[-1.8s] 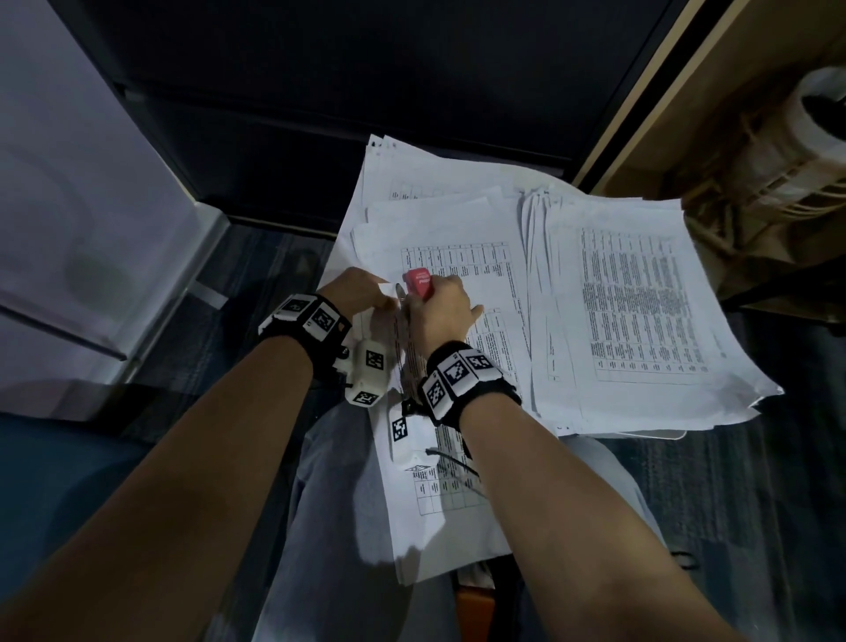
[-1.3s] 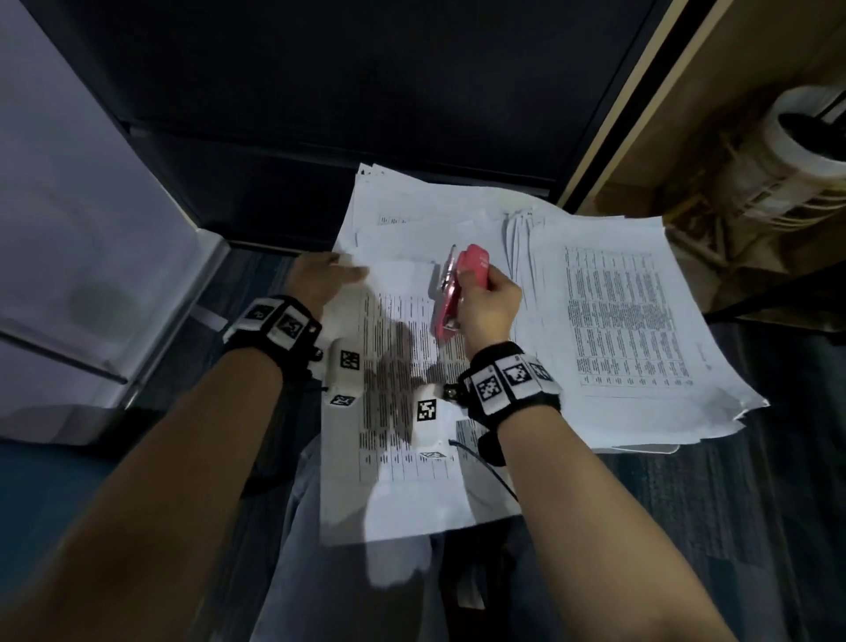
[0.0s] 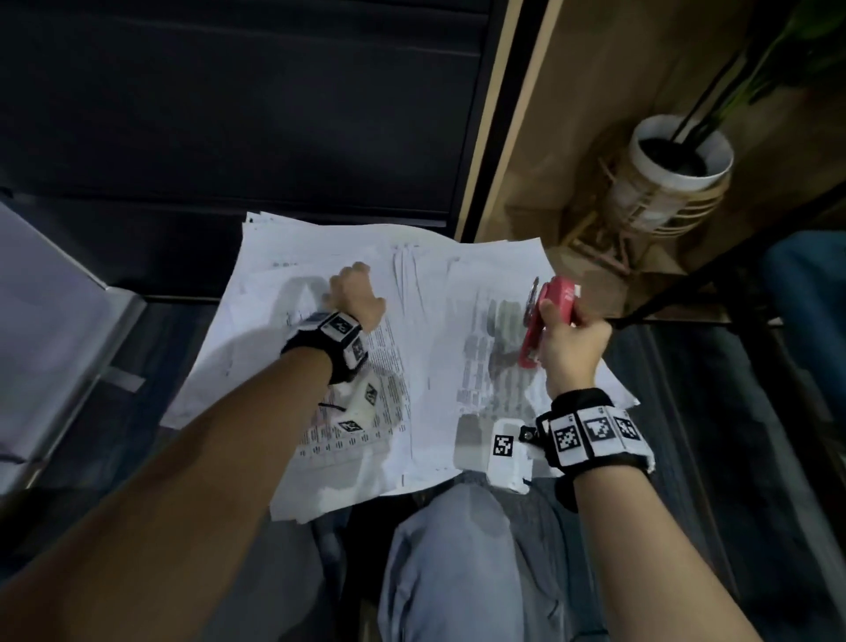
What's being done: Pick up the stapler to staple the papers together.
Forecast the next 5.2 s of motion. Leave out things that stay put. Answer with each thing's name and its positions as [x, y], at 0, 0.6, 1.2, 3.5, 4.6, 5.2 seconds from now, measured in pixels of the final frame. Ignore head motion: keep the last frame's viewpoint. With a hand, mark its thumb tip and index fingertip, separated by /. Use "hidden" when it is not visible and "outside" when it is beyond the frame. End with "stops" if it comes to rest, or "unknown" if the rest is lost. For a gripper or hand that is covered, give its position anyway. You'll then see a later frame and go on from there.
red stapler: [549, 315] [467, 361] [464, 360] [323, 351] [322, 329] [472, 306]
set of printed sheets: [350, 390] [345, 381] [352, 405] [339, 465] [336, 472] [283, 347]
left hand: [377, 299]/[364, 273] [302, 321]/[281, 288] [303, 324]/[292, 305] [295, 360]/[287, 356] [273, 371]/[256, 371] [219, 332]/[216, 325]
right hand: [547, 302]/[549, 298] [458, 345]/[460, 352] [458, 347]/[457, 354] [319, 356]/[332, 353] [310, 320]/[309, 329] [467, 288]/[471, 287]

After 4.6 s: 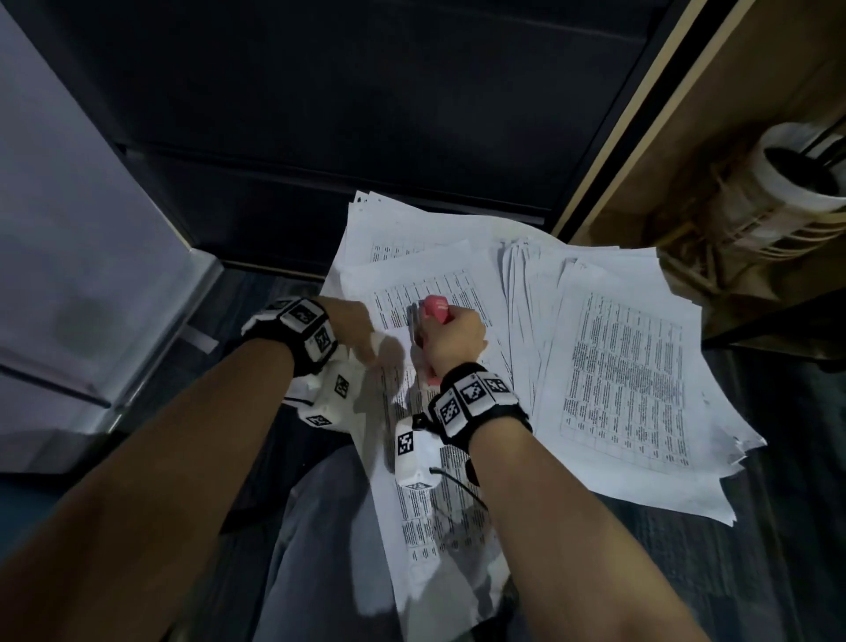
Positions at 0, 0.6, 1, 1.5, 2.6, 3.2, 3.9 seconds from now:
red stapler: [434, 322] [606, 318] [757, 300] [791, 326] [580, 366] [579, 368] [593, 367]
set of printed sheets: [436, 470] [394, 335] [497, 272] [577, 331] [610, 369] stops
set of printed sheets: [426, 298] [426, 298] [426, 298] [426, 298] [447, 370] [421, 319] [434, 219]
loose stack of printed papers: [397, 238] [397, 238] [397, 238] [397, 238] [397, 238] [328, 379] [372, 238]
left hand: [378, 358]/[359, 355] [331, 312]/[325, 304] [421, 264]/[419, 254] [517, 298]/[519, 289] [394, 305]/[378, 283] [365, 228]/[369, 231] [341, 168]/[334, 170]
right hand: [422, 310]/[421, 320] [607, 298]/[605, 298] [769, 270]/[769, 267] [796, 297]/[803, 292] [574, 347]/[573, 347] [567, 351]/[572, 352] [589, 349]/[586, 351]

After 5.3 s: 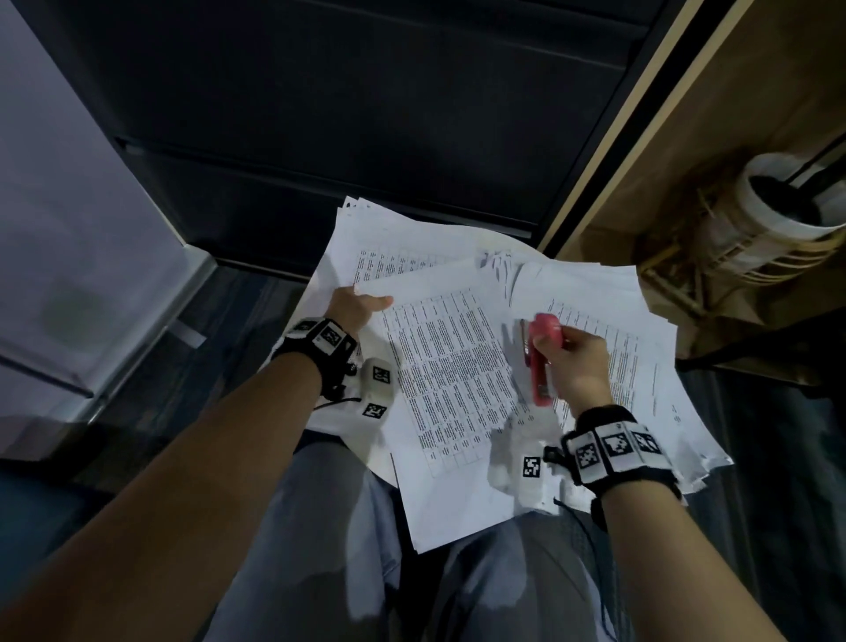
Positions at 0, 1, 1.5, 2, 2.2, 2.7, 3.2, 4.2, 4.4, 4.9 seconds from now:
red stapler: [543, 355] [425, 298] [425, 301] [420, 297] [421, 294] [421, 295] [415, 290] [414, 280] [417, 280] [430, 290]
set of printed sheets: [447, 377] [449, 400] [452, 399] [467, 393] [470, 389] [482, 385] [489, 364] stops
left hand: [395, 301]/[386, 295] [397, 303]/[379, 305] [395, 298]/[376, 302] [384, 310]/[373, 292] [378, 309]/[373, 277] [389, 309]/[381, 292] [378, 295]/[380, 293] [397, 315]/[387, 311] stops
right hand: [539, 333]/[541, 327] [428, 302]/[433, 306] [425, 308]/[430, 311] [416, 300]/[428, 299] [414, 298]/[425, 296] [415, 300]/[420, 303] [409, 298]/[417, 299] [408, 284]/[410, 286] [411, 282]/[411, 289] [423, 272]/[424, 269]

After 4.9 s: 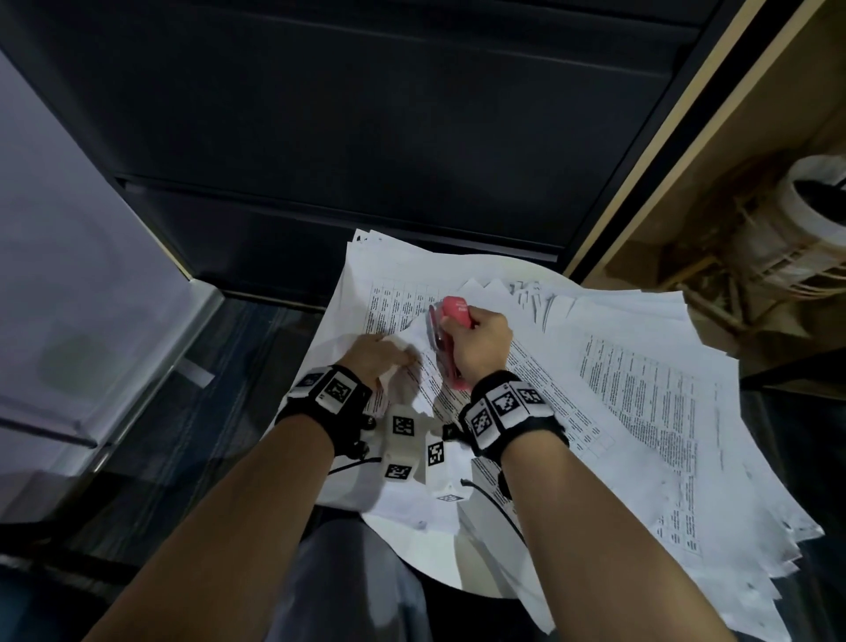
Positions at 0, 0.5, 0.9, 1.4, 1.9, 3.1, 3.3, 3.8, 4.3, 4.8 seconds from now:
red stapler: [453, 334] [592, 371] [659, 389] [791, 398] [758, 425] [584, 421] stops
set of printed sheets: [529, 417] [437, 405] [407, 267] [547, 263] [617, 411] stops
set of printed sheets: [397, 314] [397, 314] [397, 314] [397, 314] [397, 314] [397, 314] [428, 381] [414, 378] [420, 463] [420, 450]
loose stack of printed papers: [360, 285] [360, 285] [360, 285] [360, 285] [360, 285] [360, 285] [415, 410] [404, 403] [414, 431] [426, 317]
left hand: [419, 358]/[408, 355] [373, 359]/[369, 343] [295, 209]/[307, 229] [435, 208]/[434, 195] [518, 353]/[498, 319] [371, 371]/[330, 342] [370, 367]/[339, 360] [338, 356]/[324, 343] [351, 429]/[323, 386] [410, 370]/[391, 313]
right hand: [445, 314]/[445, 310] [593, 346]/[596, 341] [657, 361]/[659, 356] [805, 360]/[828, 349] [760, 400]/[757, 396] [577, 402]/[588, 408] [577, 404]/[590, 410] [576, 403]/[585, 411] [573, 403]/[582, 416] [579, 403]/[589, 410]

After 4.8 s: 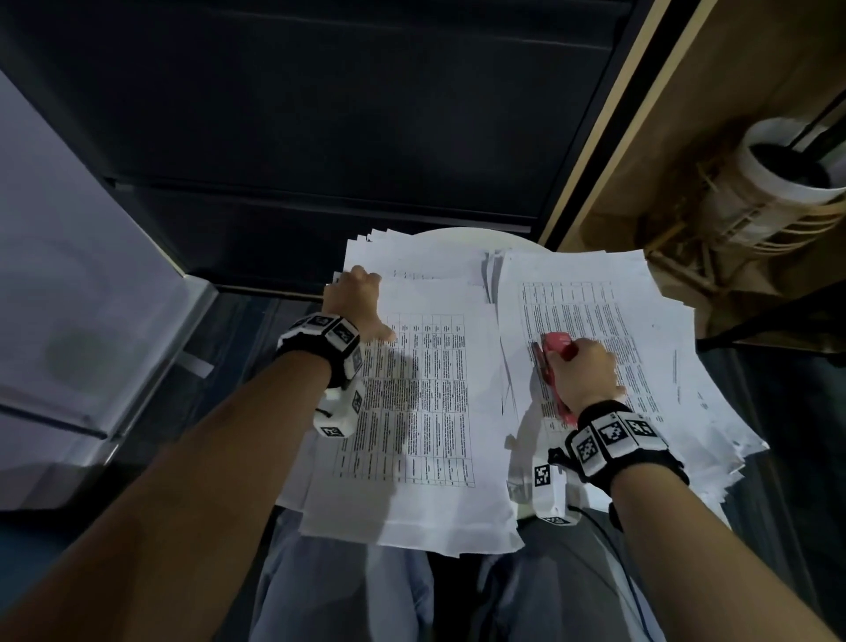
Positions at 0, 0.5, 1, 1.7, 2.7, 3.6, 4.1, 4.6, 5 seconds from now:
red stapler: [556, 371] [557, 370] [556, 369] [404, 364] [402, 352] [395, 334] [389, 325] [398, 327] [425, 344]
set of printed sheets: [407, 400] [410, 398] [431, 445] [434, 485] [432, 485] [471, 453] [477, 452] [464, 458] [441, 459]
left hand: [396, 334]/[375, 284] [398, 336]/[374, 283] [393, 319]/[391, 316] [371, 363]/[372, 349] [369, 359]/[366, 354] [369, 352]/[372, 352] [368, 351]/[374, 356] [369, 357]/[370, 358] [354, 371]/[356, 359]
right hand: [552, 354]/[562, 360] [549, 353]/[559, 359] [547, 354]/[559, 359] [397, 363]/[402, 368] [396, 358]/[418, 352] [400, 348]/[413, 334] [396, 343]/[406, 329] [395, 327]/[411, 324] [426, 316]/[429, 328]

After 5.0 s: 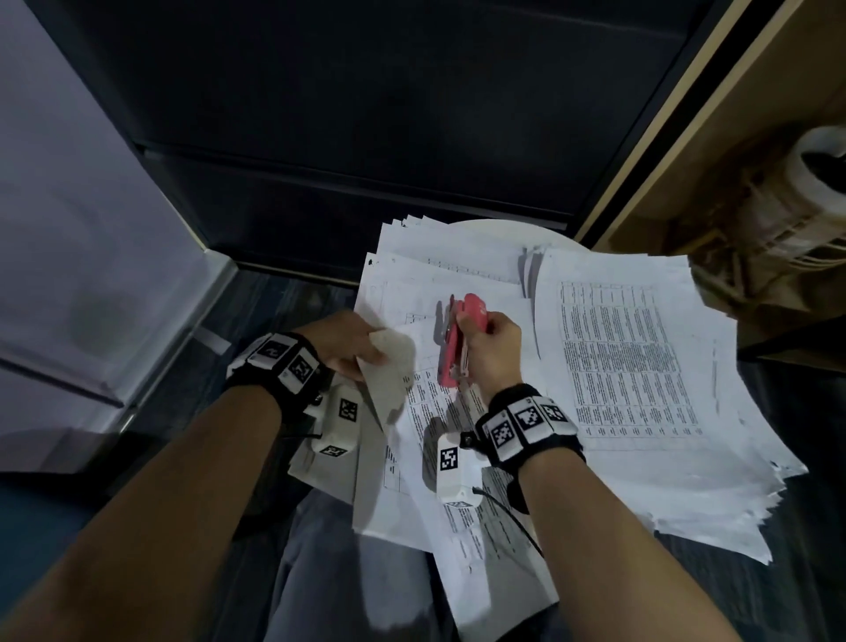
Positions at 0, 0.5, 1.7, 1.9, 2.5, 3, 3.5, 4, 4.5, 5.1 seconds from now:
red stapler: [460, 338] [574, 327] [634, 360] [592, 373] [589, 372] [591, 372] [591, 373] [469, 358] [461, 353] [458, 345]
set of printed sheets: [469, 457] [431, 313] [615, 385] stops
set of printed sheets: [423, 324] [423, 324] [423, 324] [456, 409] [455, 443] [463, 465] [467, 461] [462, 488] stops
left hand: [385, 360]/[387, 348] [369, 274]/[362, 281] [478, 309]/[469, 272] [425, 333]/[408, 284] [375, 329]/[381, 325] [417, 350]/[414, 339] [439, 342]/[438, 323] [434, 345]/[413, 346] [429, 347]/[417, 356] [429, 346]/[427, 343]
right hand: [463, 309]/[465, 322] [585, 298]/[580, 313] [633, 333]/[641, 333] [583, 346]/[590, 351] [578, 347]/[585, 356] [581, 348]/[590, 358] [585, 347]/[586, 355] [458, 353]/[466, 355] [456, 355]/[466, 356] [453, 349]/[473, 345]

